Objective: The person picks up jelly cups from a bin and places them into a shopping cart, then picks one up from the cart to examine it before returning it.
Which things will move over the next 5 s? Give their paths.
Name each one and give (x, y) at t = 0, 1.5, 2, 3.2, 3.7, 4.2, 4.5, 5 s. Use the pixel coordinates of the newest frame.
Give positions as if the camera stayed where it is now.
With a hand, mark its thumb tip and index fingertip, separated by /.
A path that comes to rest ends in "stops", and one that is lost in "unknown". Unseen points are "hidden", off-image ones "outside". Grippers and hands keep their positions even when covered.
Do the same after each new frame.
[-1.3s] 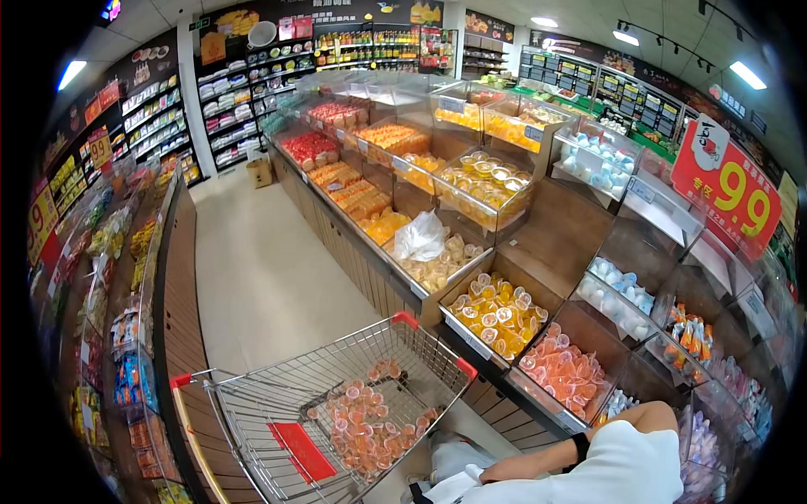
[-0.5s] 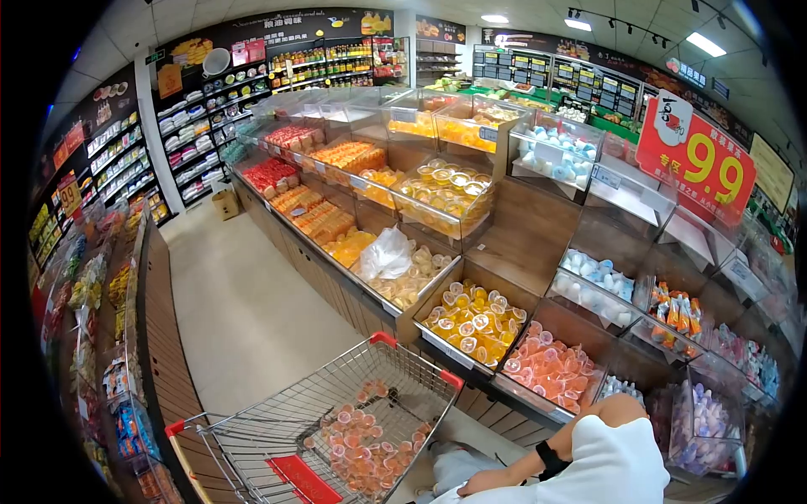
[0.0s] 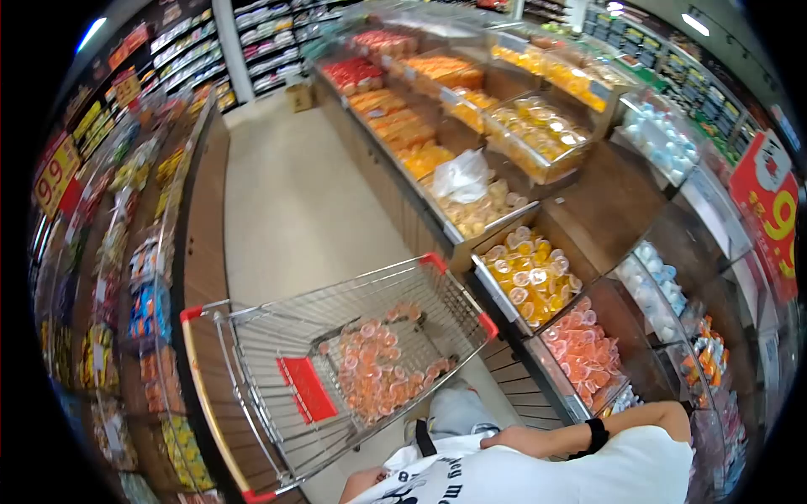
pink jelly cup: hidden hidden hidden hidden hidden (365, 363) (356, 352) (400, 367)
left hand: (384, 482)/(385, 474) (401, 496)/(395, 497) (394, 481)/(383, 473) (336, 432)/(336, 434) (343, 408)/(344, 408) (337, 407)/(337, 406) (324, 414)/(324, 413) outside
right hand: (492, 457)/(487, 449) (497, 401)/(488, 394) (473, 424)/(467, 417) (401, 377)/(410, 380) (366, 365)/(376, 368) (359, 361)/(369, 361) (360, 349)/(367, 349) (408, 366)/(411, 369)

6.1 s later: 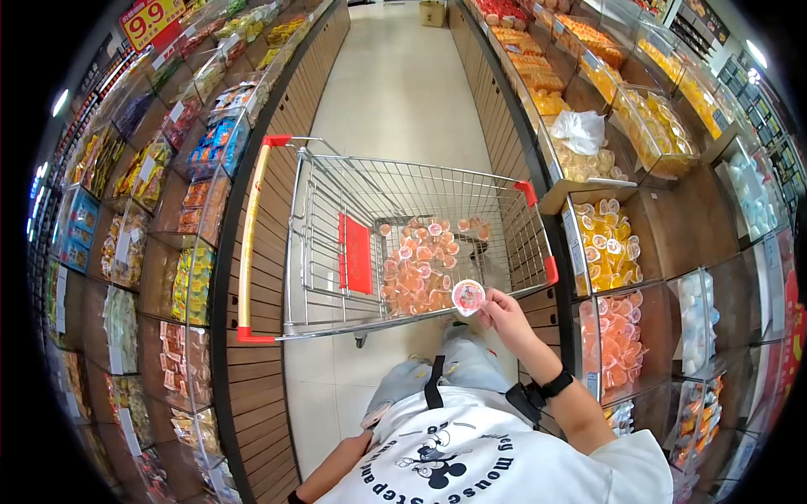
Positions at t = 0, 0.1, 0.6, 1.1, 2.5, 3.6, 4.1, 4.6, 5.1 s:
pink jelly cup: (468, 297) (470, 298) (413, 362) (401, 359) (444, 319) (476, 366) (570, 320) hidden hidden
left hand: (374, 445)/(369, 440) (376, 442)/(370, 436) (374, 361)/(374, 364) (383, 351)/(378, 358) (430, 314)/(426, 322) (459, 371)/(455, 374) (435, 303)/(437, 311) (419, 262)/(420, 263) (416, 303)/(417, 301)
right hand: (481, 300)/(487, 309) (483, 303)/(490, 312) (431, 350)/(446, 357) (504, 361)/(511, 367) (537, 325)/(541, 328) (495, 345)/(494, 363) (581, 322)/(577, 328) (606, 282)/(609, 284) (490, 262)/(493, 263)

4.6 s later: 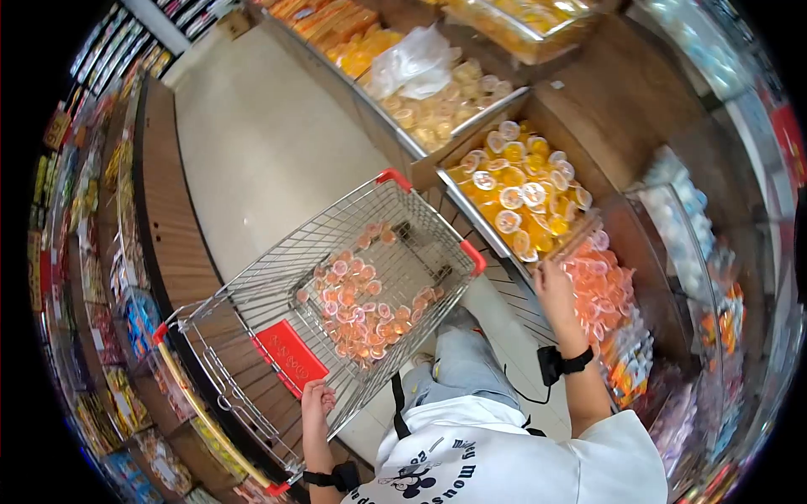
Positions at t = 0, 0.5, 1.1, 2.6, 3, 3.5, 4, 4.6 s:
pink jelly cup: (436, 292) (430, 293) (422, 294) (319, 500) (340, 467) (585, 334) hidden hidden
left hand: (320, 387)/(322, 384) (349, 409)/(350, 403) (357, 417)/(361, 414) outside (323, 471)/(331, 475) (326, 404)/(334, 406) (339, 389)/(342, 389) (336, 395)/(332, 392)
right hand: (538, 273)/(543, 272) (403, 282)/(408, 279) (410, 296)/(421, 293) outside (350, 489)/(360, 488) (593, 344)/(585, 342) (519, 302)/(519, 301) (381, 298)/(385, 296)

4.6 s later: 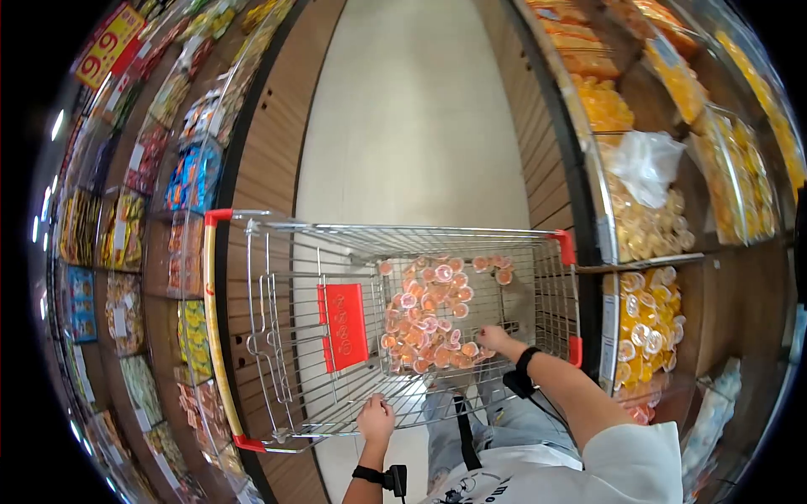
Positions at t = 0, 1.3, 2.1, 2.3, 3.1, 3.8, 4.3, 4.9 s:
pink jelly cup: (487, 349) (385, 380) (363, 471) (361, 478) (350, 480) (367, 484) (525, 401) hidden
left hand: (385, 404)/(382, 400) (370, 422)/(367, 409) outside outside outside outside (376, 477)/(383, 474) (414, 385)/(412, 380)
right hand: (477, 336)/(480, 335) (395, 431)/(386, 421) outside outside outside outside (549, 469)/(539, 462) (606, 384)/(612, 377)

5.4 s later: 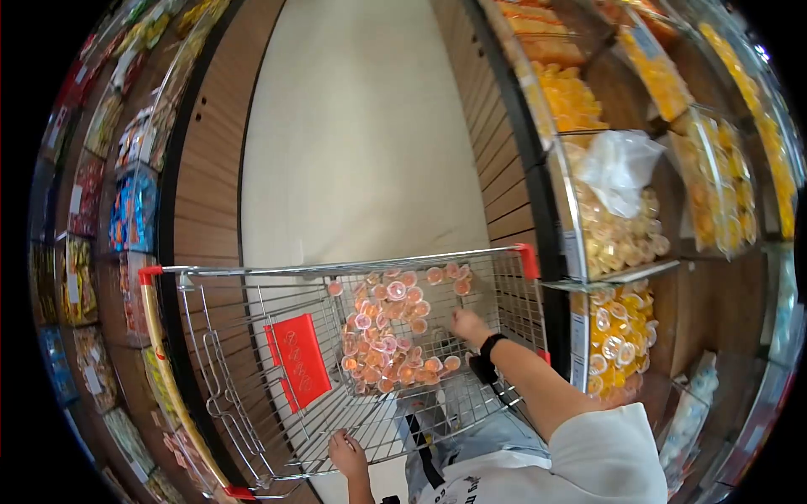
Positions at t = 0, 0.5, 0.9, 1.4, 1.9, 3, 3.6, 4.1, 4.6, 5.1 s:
pink jelly cup: (451, 270) (447, 279) (430, 304) outside outside outside (593, 487) hidden hidden hidden
pink jelly cup: (462, 287) (462, 287) (462, 287) (462, 287) (462, 287) (462, 287) (462, 287) (462, 287) (454, 298) (446, 309)
left hand: (349, 438)/(345, 434) (349, 435)/(349, 431) (357, 437)/(356, 438) outside outside outside (371, 476)/(372, 481) (380, 432)/(372, 428) (352, 428)/(347, 424) (363, 419)/(359, 415)
right hand: (453, 318)/(457, 317) (448, 270)/(448, 276) (432, 314)/(431, 322) outside outside outside (602, 476)/(596, 476) (544, 385)/(546, 381) (464, 285)/(466, 283) (441, 311)/(445, 306)

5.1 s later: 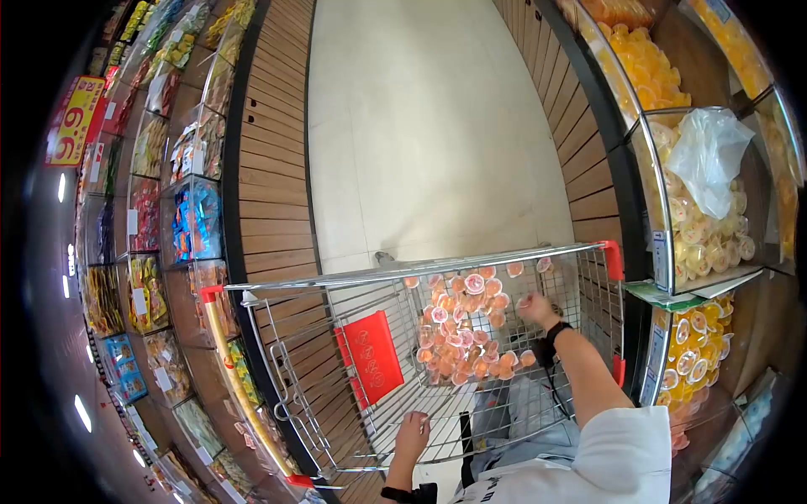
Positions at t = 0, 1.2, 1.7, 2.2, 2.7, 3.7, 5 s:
pink jelly cup: (525, 304) outside outside outside outside (578, 491) hidden
left hand: (429, 423)/(425, 418) outside outside outside outside (405, 491)/(409, 489) (442, 410)/(439, 408)
right hand: (519, 307)/(523, 302) outside outside outside outside (586, 495)/(582, 488) (535, 262)/(534, 268)

